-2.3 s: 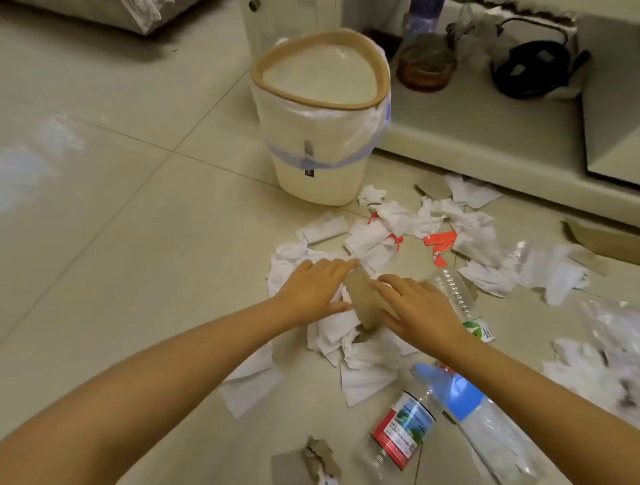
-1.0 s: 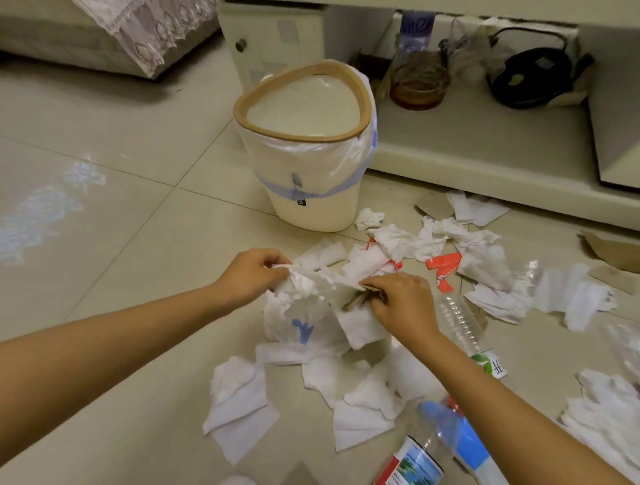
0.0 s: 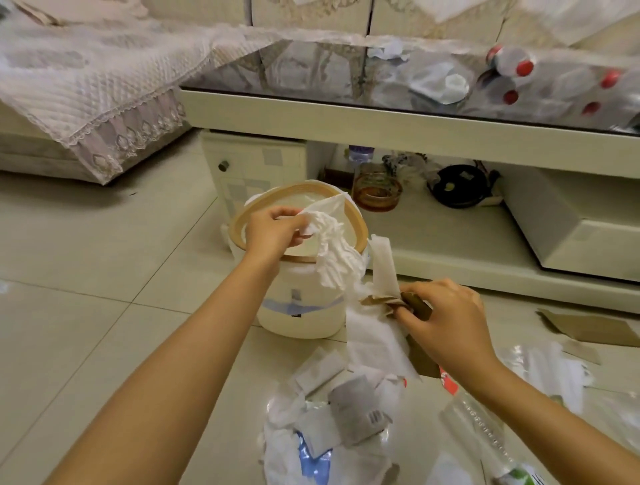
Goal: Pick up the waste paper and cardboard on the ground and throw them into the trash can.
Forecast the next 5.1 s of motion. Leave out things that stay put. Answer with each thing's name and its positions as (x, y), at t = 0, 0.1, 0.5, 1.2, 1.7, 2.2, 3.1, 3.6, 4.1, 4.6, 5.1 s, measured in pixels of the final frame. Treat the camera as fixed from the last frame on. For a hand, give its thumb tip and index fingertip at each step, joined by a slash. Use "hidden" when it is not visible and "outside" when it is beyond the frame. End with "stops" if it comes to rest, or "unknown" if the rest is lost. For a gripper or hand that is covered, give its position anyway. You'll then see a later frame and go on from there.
crumpled white tissue: (335, 250) (330, 250) (342, 263) hidden hidden hidden hidden hidden hidden hidden hidden
brown cardboard piece with tissue: (388, 315) (383, 314) (374, 317) (359, 281) (321, 221) hidden hidden hidden hidden hidden hidden
grey card with barcode: (357, 409) (357, 409) (357, 409) (357, 409) (357, 409) (357, 409) (357, 415) (347, 406) (344, 431) (343, 372) (361, 299)
white tissue sheet: (319, 370) (319, 370) (319, 370) (319, 370) (319, 370) (319, 370) (321, 377) (322, 381) (301, 386) (307, 347) (316, 233)
left hand: (307, 221)/(303, 215) (295, 222)/(293, 216) (340, 267)/(332, 252) (302, 247)/(290, 269) (264, 254)/(260, 251) (286, 305)/(290, 288) (337, 430)/(335, 392) (306, 388)/(309, 386) (292, 374)/(296, 369) (295, 348)/(299, 342) (291, 219)/(296, 209)
right hand: (394, 301)/(394, 299) (390, 301)/(388, 301) (381, 300)/(382, 305) (363, 269)/(389, 281) (331, 219)/(333, 222) (320, 280)/(321, 279) (362, 433)/(367, 397) (340, 431)/(365, 373) (344, 436)/(361, 408) (340, 367)/(347, 367) (357, 289)/(360, 286)

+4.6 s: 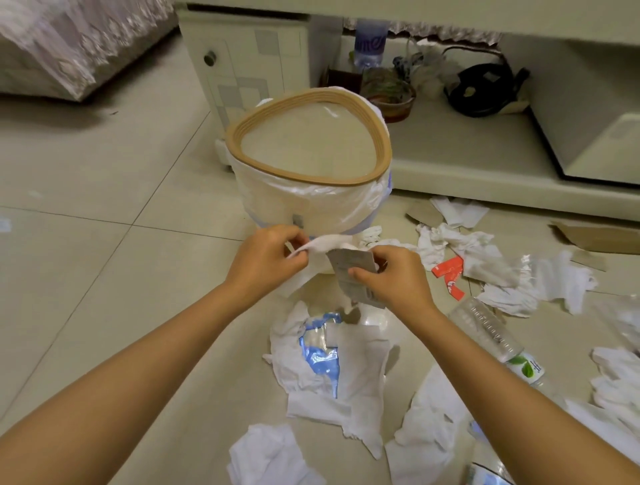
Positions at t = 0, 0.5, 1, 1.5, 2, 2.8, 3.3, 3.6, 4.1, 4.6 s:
grey card with barcode: (355, 275) (380, 183) (318, 123) hidden hidden hidden hidden hidden hidden hidden
white tissue sheet: (318, 252) (324, 118) hidden hidden hidden hidden hidden hidden hidden hidden
blue packaging with tissue: (321, 353) (321, 353) (321, 353) (321, 353) (321, 353) (334, 356) (317, 316) (315, 302) (306, 292) (316, 263)
long white tissue: (365, 385) (365, 385) (365, 385) (365, 385) (365, 385) (365, 385) (365, 385) (365, 385) (333, 381) (317, 356)
left hand: (306, 252)/(309, 247) (297, 101)/(302, 89) (280, 136)/(280, 123) (302, 163)/(301, 150) (318, 320)/(313, 292) (336, 340)/(319, 326) (310, 295)/(302, 290) (300, 276)/(301, 270) (297, 270)/(295, 263) (296, 233)/(299, 224)
right hand: (353, 269)/(359, 269) (375, 173)/(379, 171) (329, 125)/(330, 120) (329, 173)/(324, 165) (347, 312)/(341, 305) (357, 369)/(355, 323) (361, 353)/(365, 316) (318, 377)/(340, 330) (305, 395)/(296, 383) (342, 325)/(328, 325)

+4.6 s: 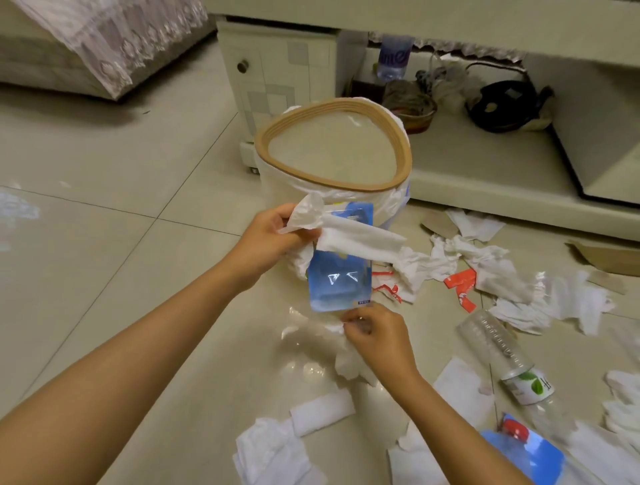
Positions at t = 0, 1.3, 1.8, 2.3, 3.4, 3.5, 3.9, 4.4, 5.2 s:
long white tissue: (335, 345) (373, 137) (319, 113) hidden hidden hidden hidden hidden hidden
tissue with thin red strip: (410, 272) (410, 272) (410, 272) (410, 272) (414, 274) (412, 270) (405, 266) (396, 261) (434, 160)
twisted white tissue: (448, 255) (448, 255) (448, 255) (448, 255) (448, 255) (448, 255) (450, 259) (429, 264) (451, 181)
left hand: (315, 234)/(319, 225) (326, 119)/(330, 115) (312, 147)/(320, 126) (324, 142)/(343, 125) (391, 278)/(400, 271) (393, 273)/(398, 266) unknown
right hand: (353, 327)/(339, 325) (376, 141)/(376, 131) (355, 129)/(344, 119) (401, 148)/(389, 140) (480, 295)/(472, 291) (476, 293)/(470, 288) (443, 279)/(445, 251) (438, 271)/(435, 258) (465, 178)/(464, 165)

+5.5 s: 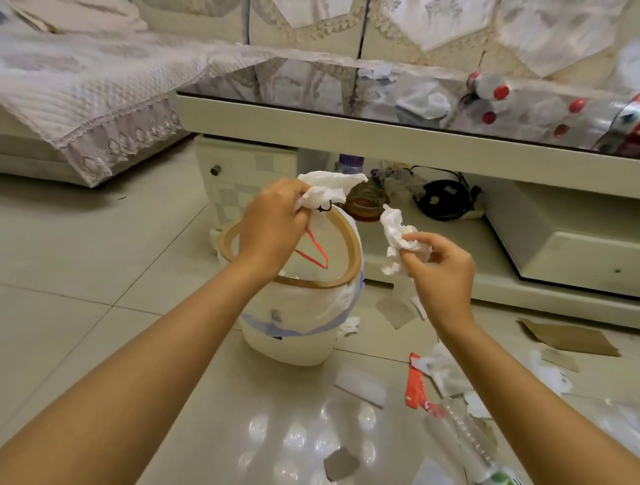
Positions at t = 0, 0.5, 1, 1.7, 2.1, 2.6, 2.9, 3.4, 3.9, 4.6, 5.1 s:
twisted white tissue: (398, 240) (331, 217) hidden hidden hidden hidden hidden hidden hidden hidden hidden
small tissue wad with folded paper: (349, 326) (349, 326) (349, 326) (349, 326) (349, 328) (377, 372) (378, 375) (399, 359) (343, 242) hidden hidden
red wrapper with paper: (417, 383) (417, 383) (417, 383) (417, 383) (417, 383) (409, 379) (409, 374) (432, 329) (420, 270) (300, 259) (293, 270)
left hand: (303, 200)/(308, 193) (274, 235)/(286, 208) (337, 255)/(341, 246) (362, 379)/(356, 333) (367, 358)/(361, 317) (369, 372)/(374, 343) (363, 361)/(368, 354) (379, 349)/(388, 337) (325, 236)/(325, 216) (270, 249)/(270, 233) (365, 285)/(368, 275)
right hand: (401, 246)/(402, 237) (338, 222)/(338, 203) (360, 255)/(356, 249) (461, 374)/(454, 367) (421, 379)/(445, 349) (408, 378)/(412, 367) (418, 373)/(411, 372) (430, 319)/(426, 312) (422, 262)/(417, 253) (316, 242)/(327, 216) (401, 300)/(399, 294)

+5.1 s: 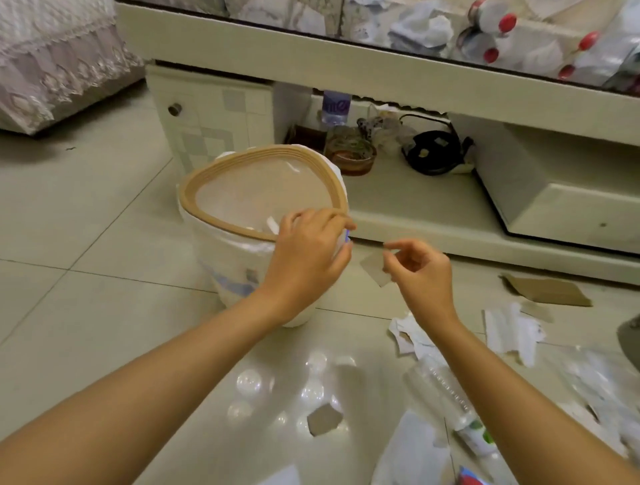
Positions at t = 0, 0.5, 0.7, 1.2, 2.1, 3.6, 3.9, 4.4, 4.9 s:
folded white tissue with cardboard scrap: (417, 261) (417, 261) (417, 261) (408, 270) (384, 307) (287, 199) hidden hidden hidden
crumpled tissue with clear plastic: (412, 337) (412, 337) (412, 337) (412, 337) (403, 354) (395, 249) (367, 179) (301, 197) hidden
left hand: (347, 239)/(350, 227) (415, 294)/(419, 270) (416, 290)/(418, 267) (415, 287)/(406, 279) (373, 314)/(367, 278) (267, 195)/(247, 162) (251, 163)/(226, 138) (210, 189)/(223, 176) (367, 216)/(373, 211)
right hand: (387, 254)/(385, 248) (445, 310)/(444, 298) (439, 321)/(440, 305) (423, 327)/(431, 306) (407, 348)/(418, 324) (403, 263)/(415, 240) (378, 182)/(387, 160) (294, 207)/(303, 138) (375, 261)/(379, 244)

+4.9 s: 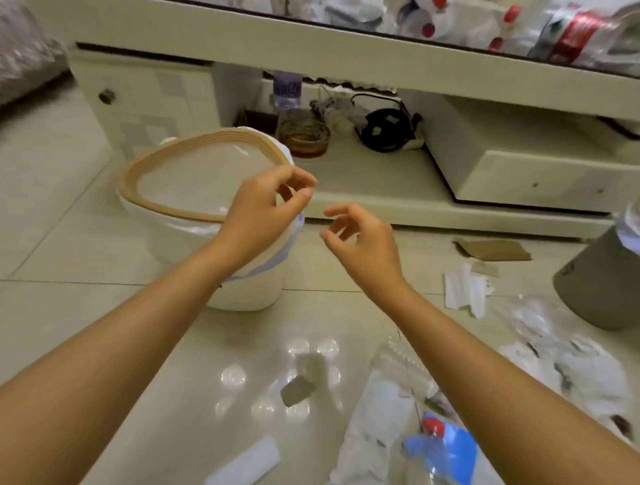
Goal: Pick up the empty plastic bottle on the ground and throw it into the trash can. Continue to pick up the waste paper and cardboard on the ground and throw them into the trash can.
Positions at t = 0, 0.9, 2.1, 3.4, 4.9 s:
clear bottle with white-green label: (410, 365) (440, 377) (522, 251) outside outside
bottle with red cap and red label: (430, 458) (430, 458) outside outside hidden
left hand: (307, 186)/(314, 180) (427, 386)/(441, 344) (535, 267)/(505, 255) outside (560, 373)/(554, 358)
right hand: (322, 229)/(324, 213) (505, 398)/(508, 386) (607, 258)/(627, 246) outside (586, 387)/(578, 344)

